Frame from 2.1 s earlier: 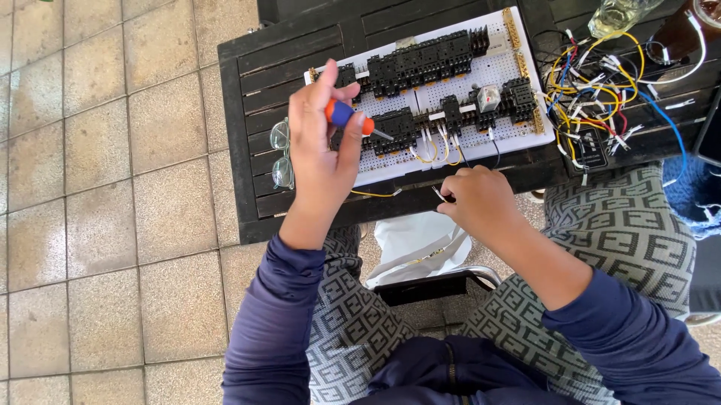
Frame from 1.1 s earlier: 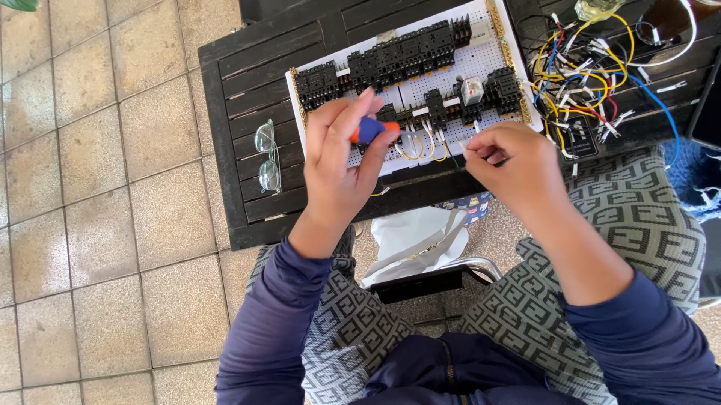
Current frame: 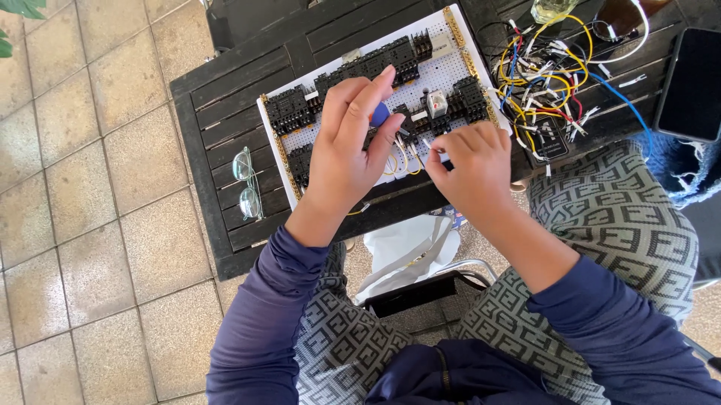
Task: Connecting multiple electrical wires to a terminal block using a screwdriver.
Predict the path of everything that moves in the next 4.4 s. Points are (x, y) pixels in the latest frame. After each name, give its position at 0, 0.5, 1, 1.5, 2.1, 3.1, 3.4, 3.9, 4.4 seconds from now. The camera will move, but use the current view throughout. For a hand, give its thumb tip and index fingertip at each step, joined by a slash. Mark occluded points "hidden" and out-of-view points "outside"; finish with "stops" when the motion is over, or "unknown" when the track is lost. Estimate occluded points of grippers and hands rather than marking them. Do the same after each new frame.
blue and orange screwdriver: (383, 117) (399, 118) (408, 117) (398, 123) (398, 123) (402, 122) stops
short black wire with white ends: (446, 161) (436, 163) (426, 166) (429, 173) hidden hidden hidden hidden hidden
left hand: (394, 112)/(387, 75) (399, 134)/(431, 98) (416, 118)/(414, 93) (418, 118)/(396, 111) (410, 121)/(409, 59) (423, 111)/(408, 68) (406, 121)/(407, 54) (417, 115)/(418, 72) (417, 111)/(404, 94)
right hand: (437, 145)/(439, 152) (421, 149)/(422, 160) (420, 156)/(421, 160) (421, 166)/(420, 168) (422, 148)/(425, 162) (429, 144)/(429, 165) (430, 146)/(428, 168) (418, 144)/(421, 154) (420, 145)/(425, 171)

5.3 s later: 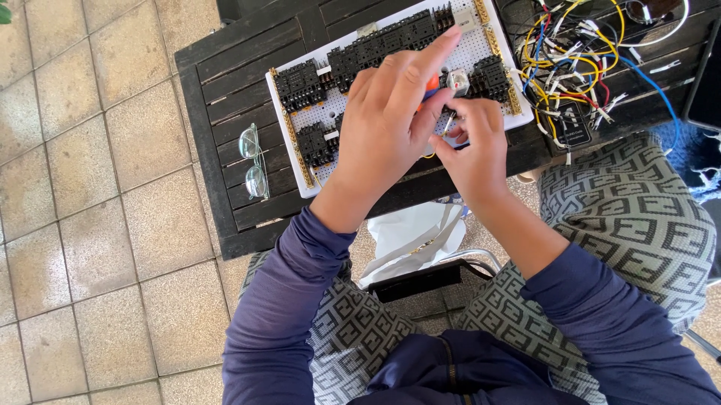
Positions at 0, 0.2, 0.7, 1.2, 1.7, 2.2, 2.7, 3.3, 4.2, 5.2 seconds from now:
blue and orange screwdriver: (430, 90) (429, 88) (439, 94) (434, 95) (438, 97) (427, 92) (432, 99) (433, 88) (444, 83) (440, 83)
left hand: (447, 86)/(449, 40) (424, 97)/(445, 45) (432, 99)/(454, 50) (429, 96)/(449, 50) (438, 92)/(454, 57) (436, 88)/(439, 49) (432, 94)/(449, 54) (441, 92)/(449, 45) (446, 87)/(460, 43) (459, 75)/(427, 78)
right hand: (437, 138)/(450, 106) (436, 135)/(455, 117) (443, 124)/(443, 116) (440, 123)/(439, 121) (442, 125)/(437, 121) (440, 123)/(437, 119) (441, 123)/(437, 121) (442, 122)/(442, 115) (441, 124)/(438, 125) (438, 124)/(440, 130)

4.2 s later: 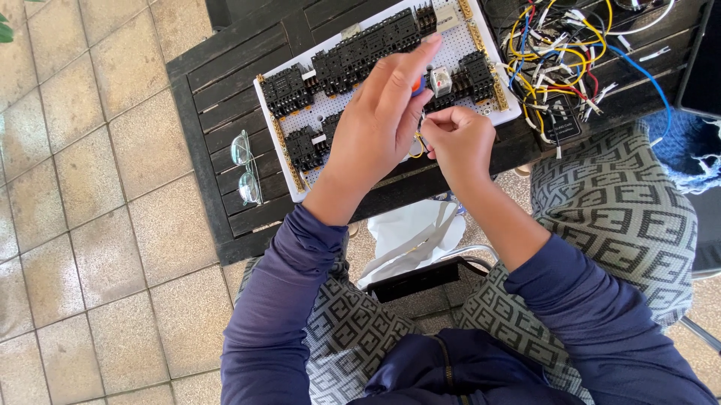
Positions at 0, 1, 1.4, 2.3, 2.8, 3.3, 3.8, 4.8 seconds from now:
left hand: (423, 89)/(430, 45) (433, 77)/(402, 81) (438, 80)/(403, 83) (428, 83)/(426, 49) (438, 80)/(420, 38) (436, 83)/(424, 49) (423, 79)/(427, 30) (446, 83)/(411, 75)
right hand: (427, 124)/(424, 125) (424, 124)/(426, 130) (427, 128)/(428, 134) (425, 123)/(434, 138) (427, 123)/(428, 134) (428, 121)/(434, 134) (432, 121)/(445, 138) (427, 123)/(437, 124)

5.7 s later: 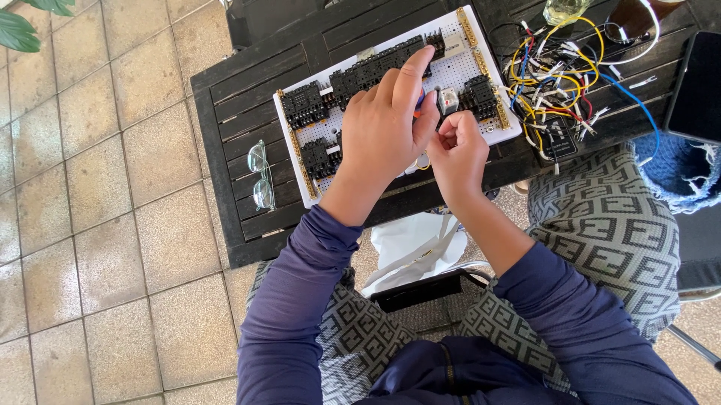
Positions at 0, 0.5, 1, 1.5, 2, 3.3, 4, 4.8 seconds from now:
blue and orange screwdriver: (420, 102) (420, 107) (420, 76) (415, 96) (414, 93) (423, 101) (412, 81) (358, 138)
short black wire with white ends: (448, 139) (446, 138) (444, 131) (443, 131) (439, 140) (443, 142) (533, 113) (577, 55)
left hand: (429, 92)/(425, 52) (433, 93)/(429, 48) (426, 78)/(427, 30) (408, 77)/(412, 42) (406, 86)/(411, 46) (432, 92)/(431, 54) (418, 82)/(418, 37) (356, 138)/(326, 109)
right hand: (435, 137)/(443, 137) (435, 135)/(441, 136) (434, 133)/(444, 124) (430, 134)/(442, 127) (432, 136)/(428, 131) (430, 137)/(436, 135) (511, 105)/(516, 99) (555, 38)/(569, 22)

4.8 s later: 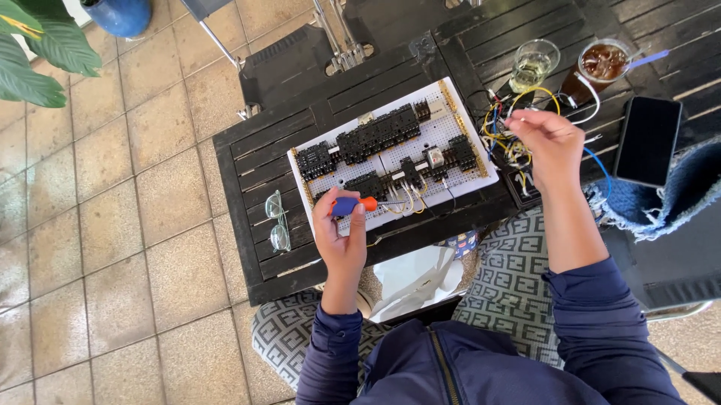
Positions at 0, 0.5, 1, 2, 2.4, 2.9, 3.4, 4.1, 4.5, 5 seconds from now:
blue and orange screwdriver: (360, 206) (349, 218) (404, 244) (378, 262) (391, 271) (399, 276) (403, 259) (422, 238) (406, 221) (400, 162)
short black wire with white ends: (530, 130) (522, 138) (431, 222) (419, 243) (417, 254) (421, 255) (433, 249) (444, 226) (454, 194) (443, 187)
left hand: (359, 205)/(335, 185) (358, 217)/(336, 191) (417, 225)/(418, 221) (389, 243)/(390, 248) (398, 249)/(399, 253) (398, 245)/(401, 251) (417, 241)/(416, 244) (440, 221)/(439, 223) (408, 204)/(411, 192) (410, 162)/(399, 136)
right hand: (511, 118)/(520, 106) (528, 124)/(525, 110) (440, 209)/(434, 200) (419, 253)/(412, 233) (420, 250)/(419, 247) (438, 253)/(434, 252) (453, 226)/(451, 230) (436, 208)/(444, 209) (438, 194)/(445, 190) (427, 186)/(431, 182)

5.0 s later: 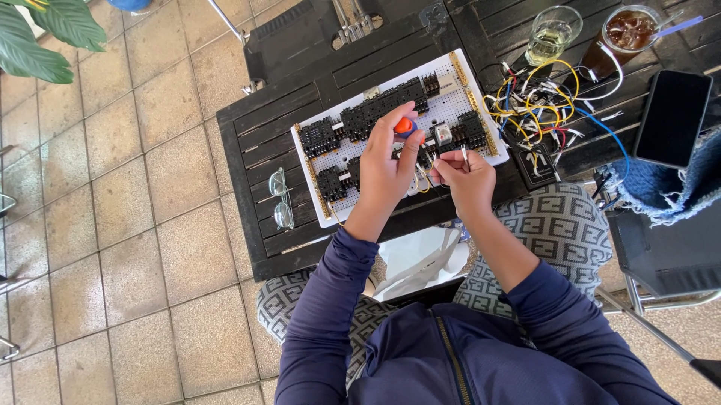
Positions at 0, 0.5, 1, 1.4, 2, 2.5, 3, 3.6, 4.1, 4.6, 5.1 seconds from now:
blue and orange screwdriver: (408, 132) (409, 131) hidden hidden hidden hidden hidden hidden hidden (431, 136) (423, 125)
left hand: (418, 131)/(407, 103) (422, 133)/(416, 99) (452, 127)/(431, 114) (445, 128)/(430, 116) (446, 130)/(440, 110) (439, 132)/(446, 104) (440, 130)/(439, 111) (443, 129)/(440, 103) (443, 129)/(441, 94) (448, 129)/(441, 96) (425, 133)/(431, 88)
right hand: (436, 161)/(441, 157) (436, 158)/(444, 159) (441, 163)/(447, 157) (439, 164)/(449, 154) (437, 159)/(447, 156) (439, 158)/(447, 157) (438, 159)/(446, 157) (441, 160)/(448, 155) (439, 158)/(446, 153) stops

